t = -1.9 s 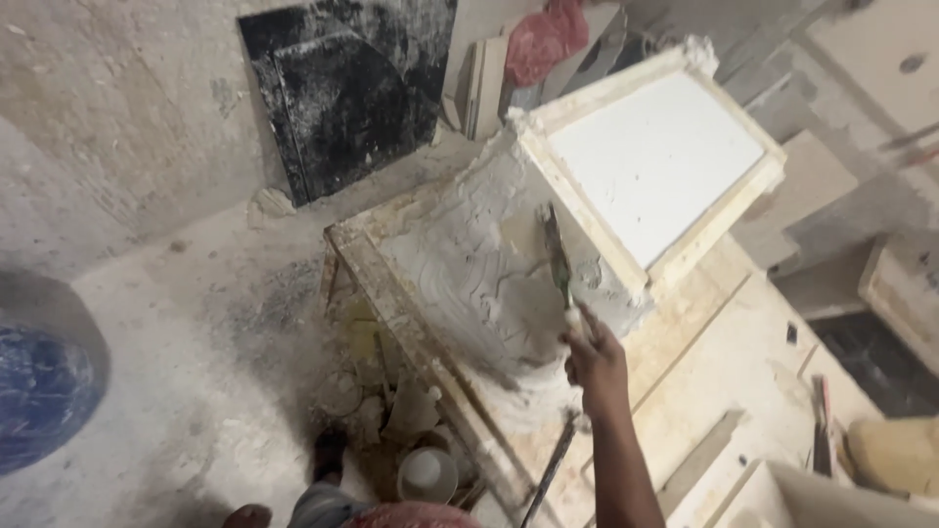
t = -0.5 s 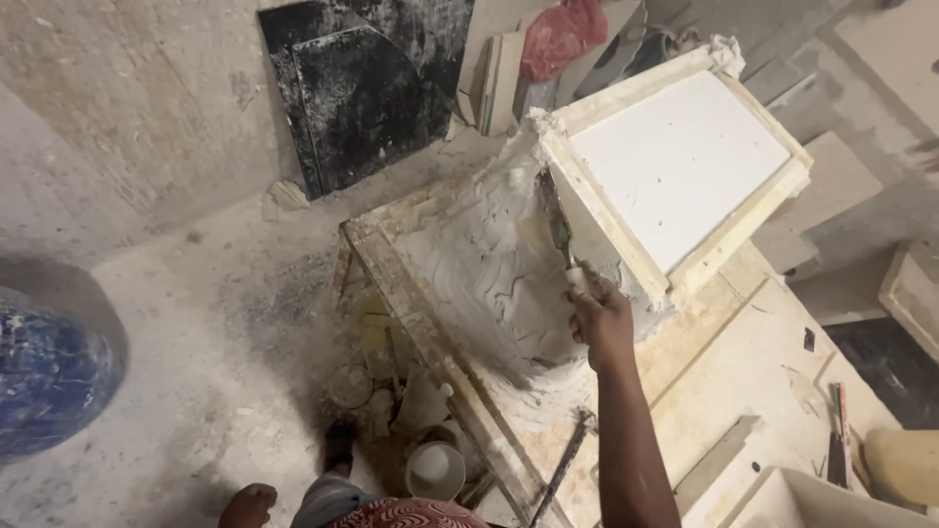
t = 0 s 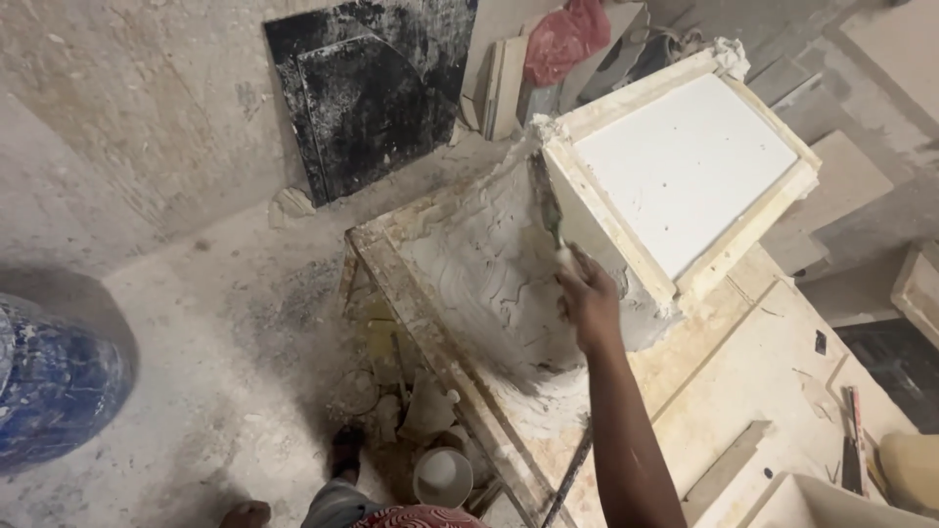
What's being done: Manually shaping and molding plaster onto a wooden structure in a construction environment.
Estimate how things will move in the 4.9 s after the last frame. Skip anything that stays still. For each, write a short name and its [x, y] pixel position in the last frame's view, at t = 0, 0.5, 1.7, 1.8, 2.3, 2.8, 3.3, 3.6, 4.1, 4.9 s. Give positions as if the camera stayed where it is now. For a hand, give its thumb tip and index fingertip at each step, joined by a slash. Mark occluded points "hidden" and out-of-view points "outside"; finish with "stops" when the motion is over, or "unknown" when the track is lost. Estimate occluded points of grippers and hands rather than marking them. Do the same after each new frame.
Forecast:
wooden-handled chisel: [555, 227] [571, 285] [574, 287] [578, 299] [554, 279] [553, 286] [573, 297] [558, 286] [552, 277] [513, 381]
right hand: [563, 271]/[572, 243] [584, 336]/[585, 319] [584, 330]/[589, 306] [589, 335]/[592, 312] [567, 328]/[570, 307] [567, 326]/[565, 316] [588, 344]/[586, 336] [570, 327]/[569, 330] [567, 313]/[568, 300] [522, 395]/[510, 394]

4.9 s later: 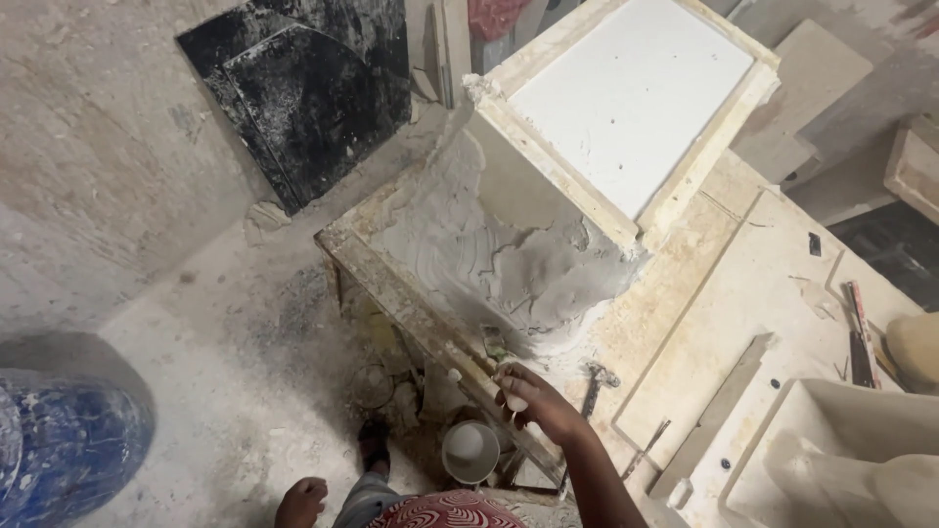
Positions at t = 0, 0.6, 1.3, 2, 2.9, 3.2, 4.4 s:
wooden-handled chisel: [496, 364] [508, 303] [558, 270] [518, 222] [526, 258] [534, 268] [522, 261]
left hand: [328, 478]/[330, 477] [312, 473]/[313, 470] [304, 454]/[307, 459] [302, 451]/[305, 455] [297, 443]/[301, 448] [304, 437]/[307, 436] [299, 445]/[303, 444]
right hand: [506, 376]/[496, 377] [542, 360]/[519, 327] [584, 323]/[581, 300] [545, 266]/[544, 260] [551, 291]/[544, 274] [566, 300]/[560, 288] [542, 285]/[538, 278]

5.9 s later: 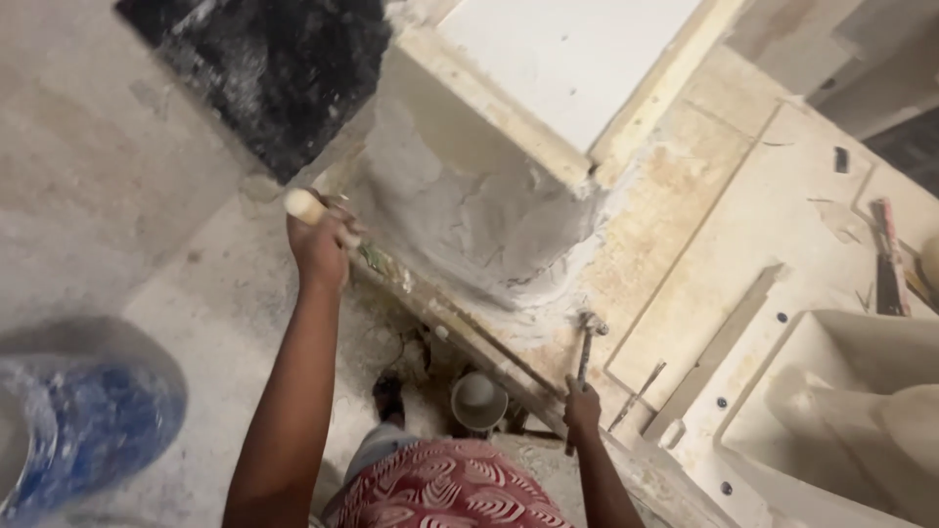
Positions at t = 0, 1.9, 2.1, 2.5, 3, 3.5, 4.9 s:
wooden-handled chisel: [357, 248] [442, 173] [434, 168] [416, 161] [425, 153] [423, 153] [430, 149]
metal claw hammer: [581, 373] hidden [489, 384] [484, 300] [462, 272] [477, 276] [461, 241]
left hand: [348, 217]/[326, 198] [498, 205]/[502, 203] [495, 196]/[492, 190] [483, 181]/[474, 169] [484, 165]/[488, 163] [486, 171]/[490, 161] [485, 160]/[496, 153]

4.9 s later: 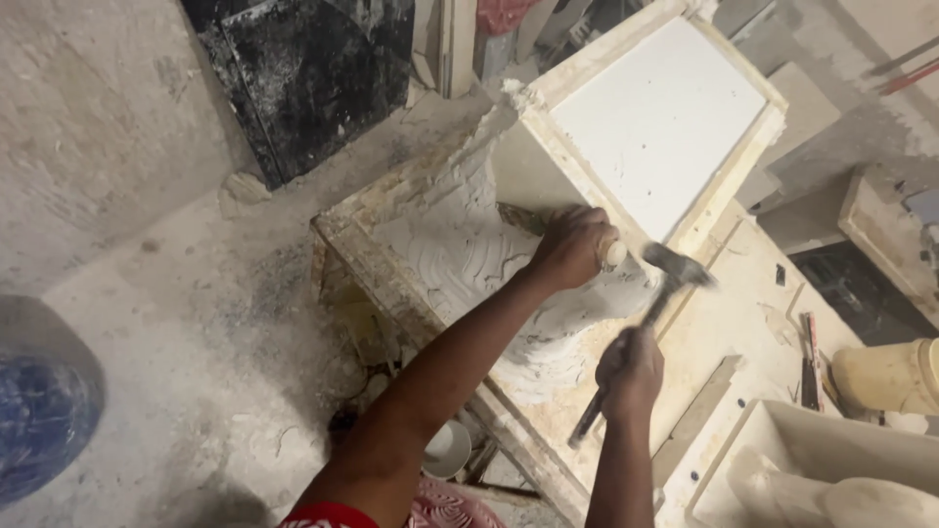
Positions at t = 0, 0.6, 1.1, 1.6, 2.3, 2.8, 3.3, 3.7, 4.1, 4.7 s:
wooden-handled chisel: [546, 226] [544, 219] [542, 227] [539, 225] [531, 261] [529, 262] [525, 240] [518, 235] stops
metal claw hammer: [634, 336] [636, 329] [671, 354] [635, 334] [599, 410] [555, 469] [539, 447] [662, 418] [665, 381] [588, 332]
left hand: [599, 249]/[613, 247] [604, 250]/[610, 244] [595, 252]/[610, 247] [593, 247]/[604, 245] [581, 291]/[579, 286] [572, 304]/[586, 294] [567, 264]/[582, 248] [562, 260]/[574, 244] [564, 252]/[573, 233] [564, 248]/[568, 245]
right hand: [649, 333]/[622, 350] [649, 330]/[626, 358] [662, 344]/[634, 357] [652, 330]/[624, 351] [607, 408]/[583, 429] [561, 487]/[546, 512] [546, 479]/[531, 502] [641, 405]/[607, 407] [654, 379]/[618, 381] [612, 351]/[597, 367]

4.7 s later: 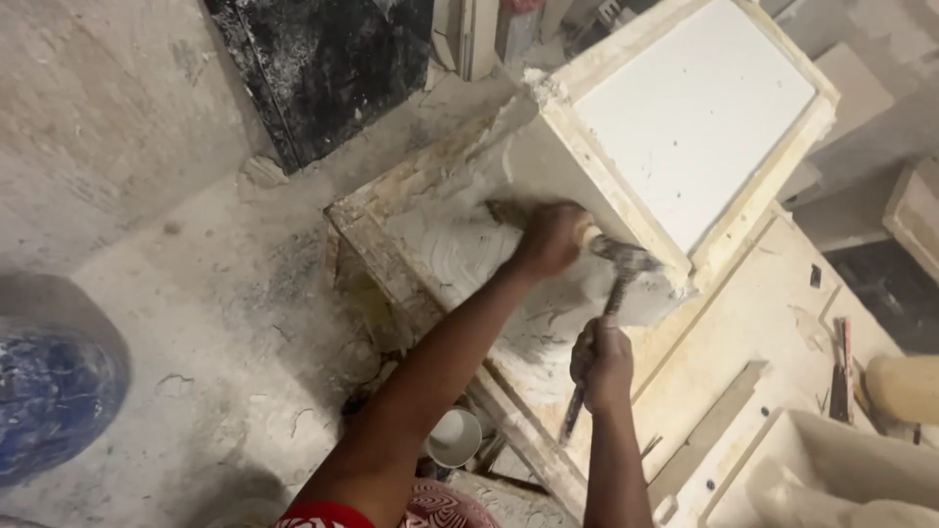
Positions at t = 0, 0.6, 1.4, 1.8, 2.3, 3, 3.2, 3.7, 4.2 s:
wooden-handled chisel: [528, 217] [522, 215] [459, 302] [516, 271] [519, 232] [508, 219] [510, 230] [507, 223] [496, 214]
metal claw hammer: [605, 323] [688, 382] [569, 423] [563, 440] [597, 399] [653, 371] [630, 329] [619, 321] [633, 308]
left hand: [582, 235]/[586, 232] [573, 237]/[575, 229] [490, 322]/[482, 305] [546, 308]/[551, 300] [568, 254]/[566, 239] [558, 231]/[561, 219] [551, 230]/[557, 213] [546, 232]/[551, 215] [534, 231]/[538, 214]
right hand: [628, 343]/[613, 358] [676, 369]/[644, 383] [574, 419]/[560, 441] [562, 445]/[550, 469] [605, 406]/[582, 413] [673, 376]/[651, 375] [642, 327]/[620, 338] [634, 321]/[609, 332] [635, 316]/[610, 334]

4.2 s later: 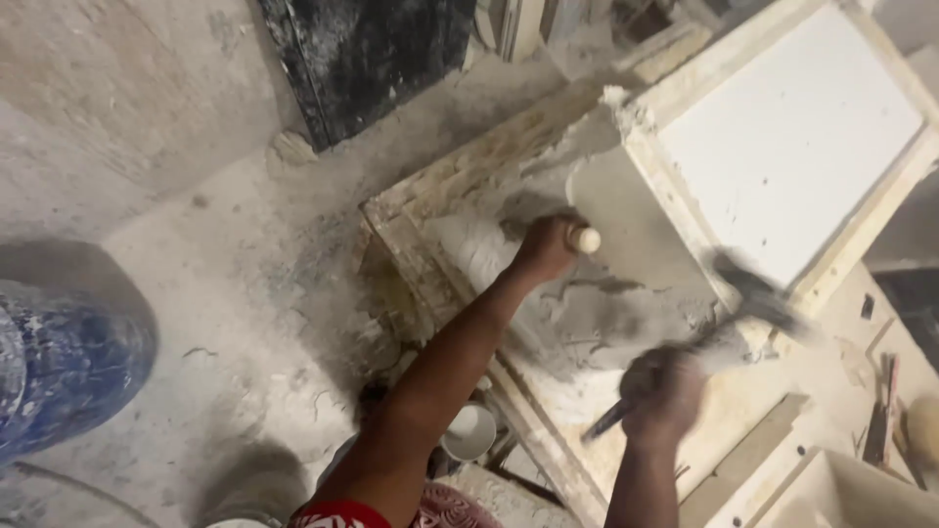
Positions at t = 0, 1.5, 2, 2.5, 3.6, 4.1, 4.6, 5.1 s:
wooden-handled chisel: [540, 233] [474, 289] [307, 395] [503, 466] [592, 313] [595, 331] [598, 334] [609, 353]
metal claw hammer: [690, 355] [598, 414] outside outside stops
left hand: [579, 254]/[584, 237] [481, 297]/[487, 277] [317, 400]/[314, 386] [507, 475]/[519, 462] [385, 519]/[383, 505] [311, 465]/[325, 454] [328, 482]/[327, 478] unknown
right hand: [686, 359]/[658, 374] [564, 390]/[551, 412] [596, 501]/[591, 506] [552, 454]/[531, 447] [601, 372]/[611, 338] [610, 388]/[619, 365] [615, 393]/[619, 371] [620, 398]/[620, 391]

